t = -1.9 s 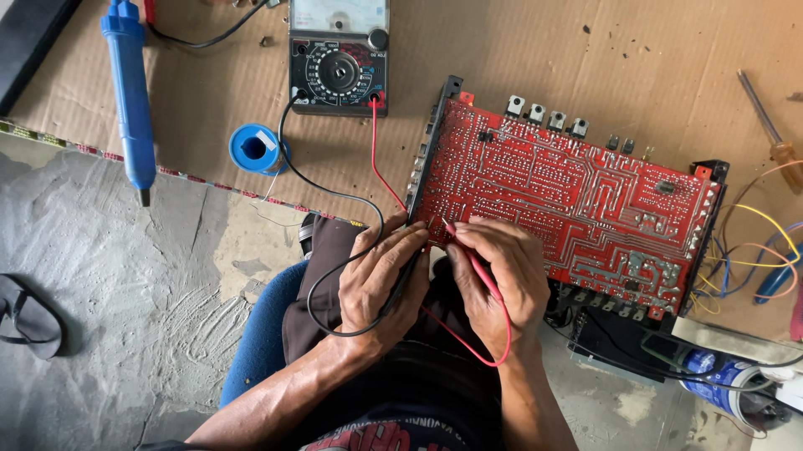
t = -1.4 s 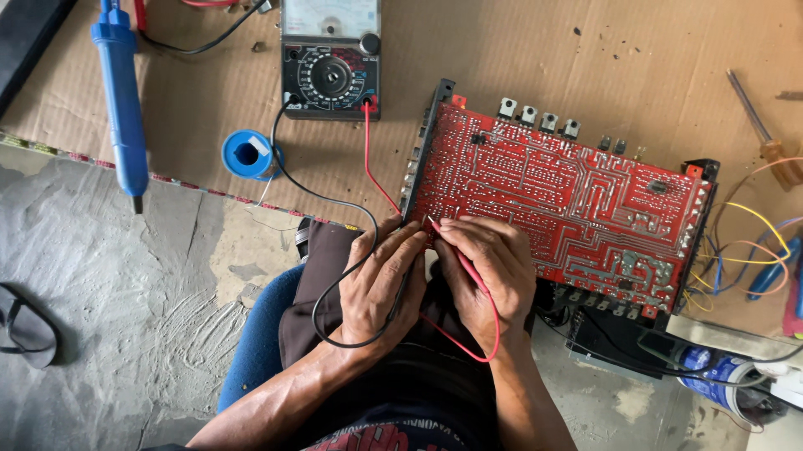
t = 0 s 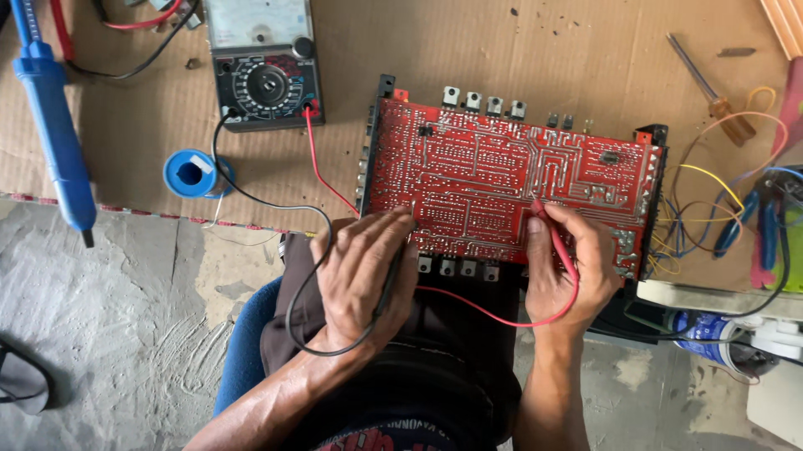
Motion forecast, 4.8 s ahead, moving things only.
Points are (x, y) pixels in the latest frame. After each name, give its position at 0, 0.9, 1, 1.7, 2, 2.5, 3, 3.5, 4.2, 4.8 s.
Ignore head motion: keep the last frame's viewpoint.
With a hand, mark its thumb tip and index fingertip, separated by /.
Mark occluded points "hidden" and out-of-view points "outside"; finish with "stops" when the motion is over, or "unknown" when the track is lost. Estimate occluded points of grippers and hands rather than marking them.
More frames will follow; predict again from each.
red multimeter probe: (556, 241) (523, 258) (522, 257) (519, 253) (524, 250) (530, 235) stops
black multimeter probe: (393, 271) (457, 271) (458, 270) (457, 272) (458, 272) (458, 272) (464, 260) (464, 259) (469, 252) (474, 250)
left hand: (417, 245)/(414, 220) (479, 252)/(484, 230) (480, 252)/(485, 230) (480, 250)/(484, 228) (478, 250)/(485, 228) (478, 249)/(485, 229) (485, 239)/(489, 215) (485, 237)/(491, 217) (490, 231)/(494, 206) (497, 225)/(500, 204)
right hand: (537, 220)/(548, 212) (499, 235)/(506, 231) (499, 234)/(506, 229) (497, 232)/(504, 228) (503, 227)/(511, 221) (504, 208)/(514, 207) (505, 208)/(513, 209) (506, 208)/(513, 208) (505, 214)/(511, 211) (504, 214)/(511, 210)

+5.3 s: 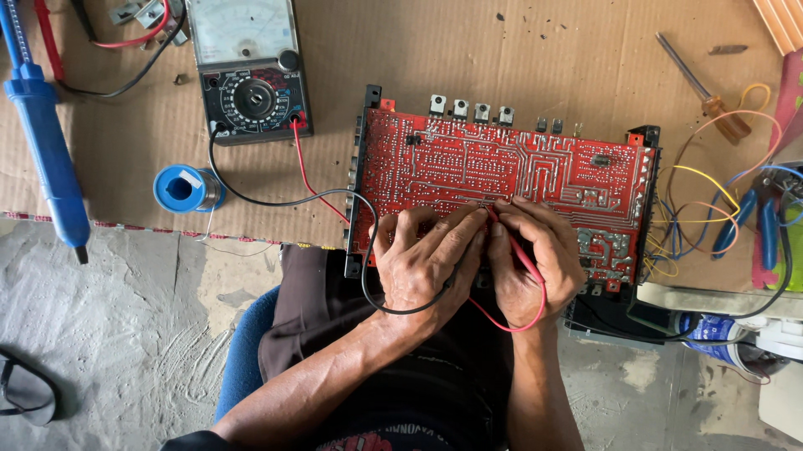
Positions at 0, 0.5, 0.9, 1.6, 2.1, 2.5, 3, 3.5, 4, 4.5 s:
black multimeter probe: (459, 263) (456, 247) stops
left hand: (481, 234)/(486, 213) (480, 222)/(482, 196) (483, 220)/(483, 195) (481, 219)/(481, 197) (483, 216)/(481, 192) (480, 217)/(481, 194) (479, 219)/(481, 194) (476, 221)/(476, 198) stops

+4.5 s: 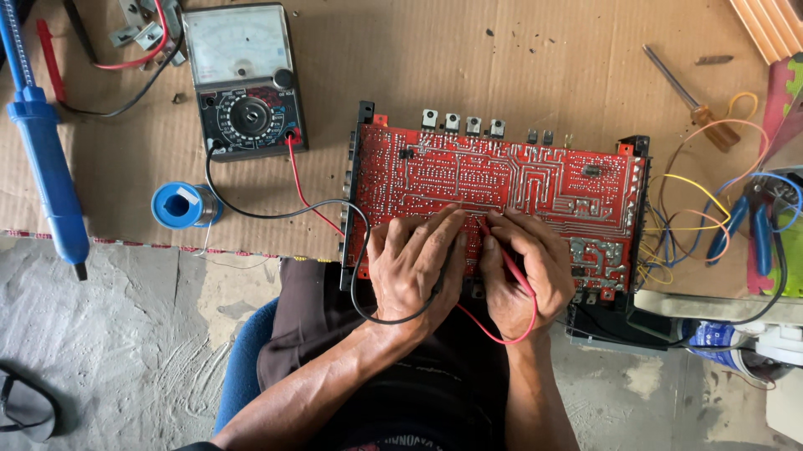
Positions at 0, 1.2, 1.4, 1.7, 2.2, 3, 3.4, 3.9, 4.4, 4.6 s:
right hand: (485, 234)/(492, 230) (485, 233)/(491, 231) (486, 233)/(492, 231) (485, 234)/(491, 230) (486, 234)/(491, 230) (490, 233)/(496, 228) (493, 221)/(503, 213) (489, 216)/(496, 210) (495, 219)/(505, 213) (491, 219)/(503, 213)

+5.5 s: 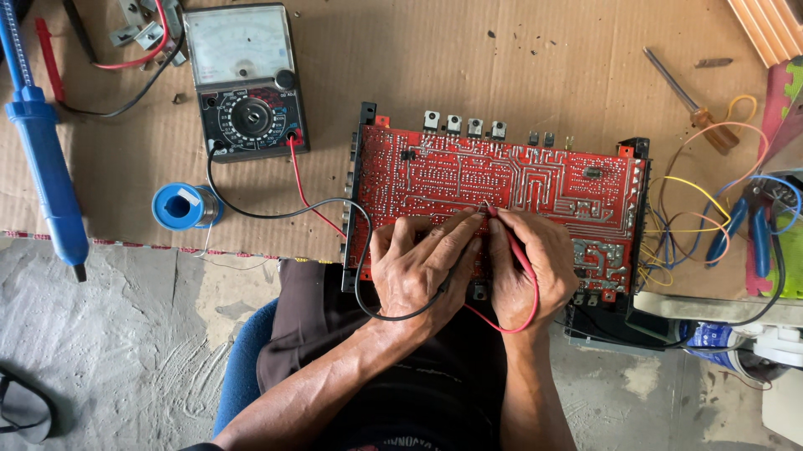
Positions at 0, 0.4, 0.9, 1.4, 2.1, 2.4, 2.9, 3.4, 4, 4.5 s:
black multimeter probe: (455, 263) (455, 264) (457, 263) (457, 262) (460, 263) (460, 262) (460, 264) (460, 263) (469, 253) (467, 254)
left hand: (477, 243)/(482, 218) (477, 243)/(482, 218) (478, 239)/(481, 212) (479, 240)/(480, 214) (482, 242)/(487, 217) (482, 244)/(487, 217) (484, 245)/(488, 217) (486, 245)/(487, 215) (492, 234)/(494, 204) (490, 234)/(491, 205)
right hand: (492, 220)/(499, 214) (493, 219)/(499, 214) (495, 221)/(504, 218) (495, 222)/(501, 218) (500, 223)/(510, 219) (503, 222)/(511, 216) (501, 221)/(507, 217) (508, 220)/(516, 216) stops

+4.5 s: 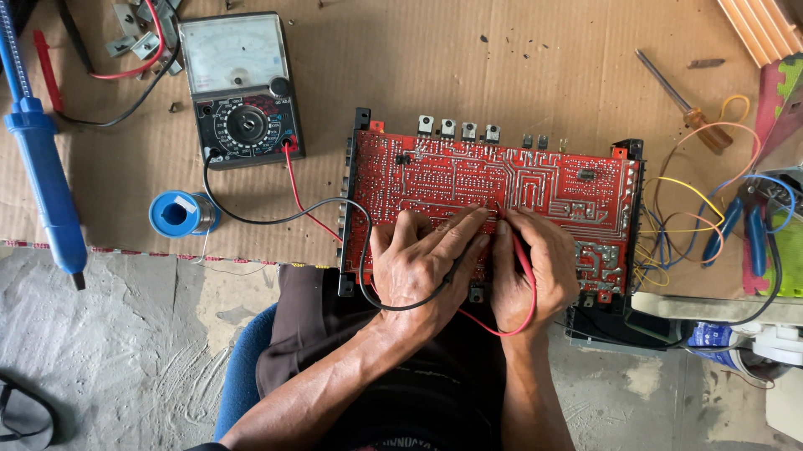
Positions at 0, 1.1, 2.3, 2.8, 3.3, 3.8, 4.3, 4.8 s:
red multimeter probe: (517, 247) (517, 250) (469, 235) (460, 236) (461, 236) (457, 235) (456, 232) (463, 235)
black multimeter probe: (460, 257) (457, 264) (383, 241) (383, 245) (384, 246) (381, 245) (383, 244) (374, 247)
left hand: (483, 237)/(483, 208) (479, 244)/(485, 215) (410, 227)/(404, 209) (408, 228)/(407, 208) (408, 227)/(408, 207) (405, 223)/(402, 201) (406, 222)/(405, 206) (399, 224)/(396, 206)
right hand: (499, 222)/(507, 217) (499, 224)/(505, 220) (441, 215)/(447, 208) (435, 214)/(439, 204) (436, 214)/(441, 205) (430, 215)/(437, 202) (432, 212)/(436, 201) (437, 217)/(440, 202)

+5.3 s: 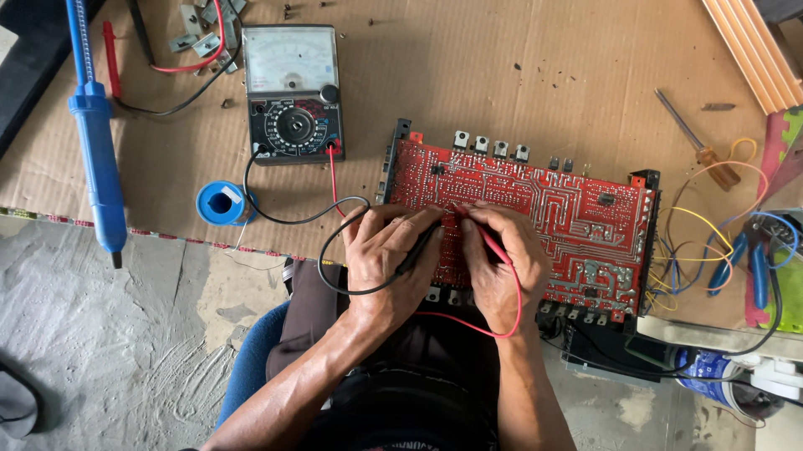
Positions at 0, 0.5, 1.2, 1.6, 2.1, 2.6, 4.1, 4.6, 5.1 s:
red multimeter probe: (489, 241) (489, 243) (486, 244) (486, 241) (484, 241) (481, 239) (482, 240) (494, 227) (483, 221)
right hand: (466, 220)/(471, 213) (462, 221)/(466, 215) (462, 222)/(466, 215) (462, 222)/(468, 211) (454, 222)/(461, 209) (456, 221)/(462, 209) (455, 222)/(461, 209) (470, 212)/(470, 200) (458, 206)/(459, 198)

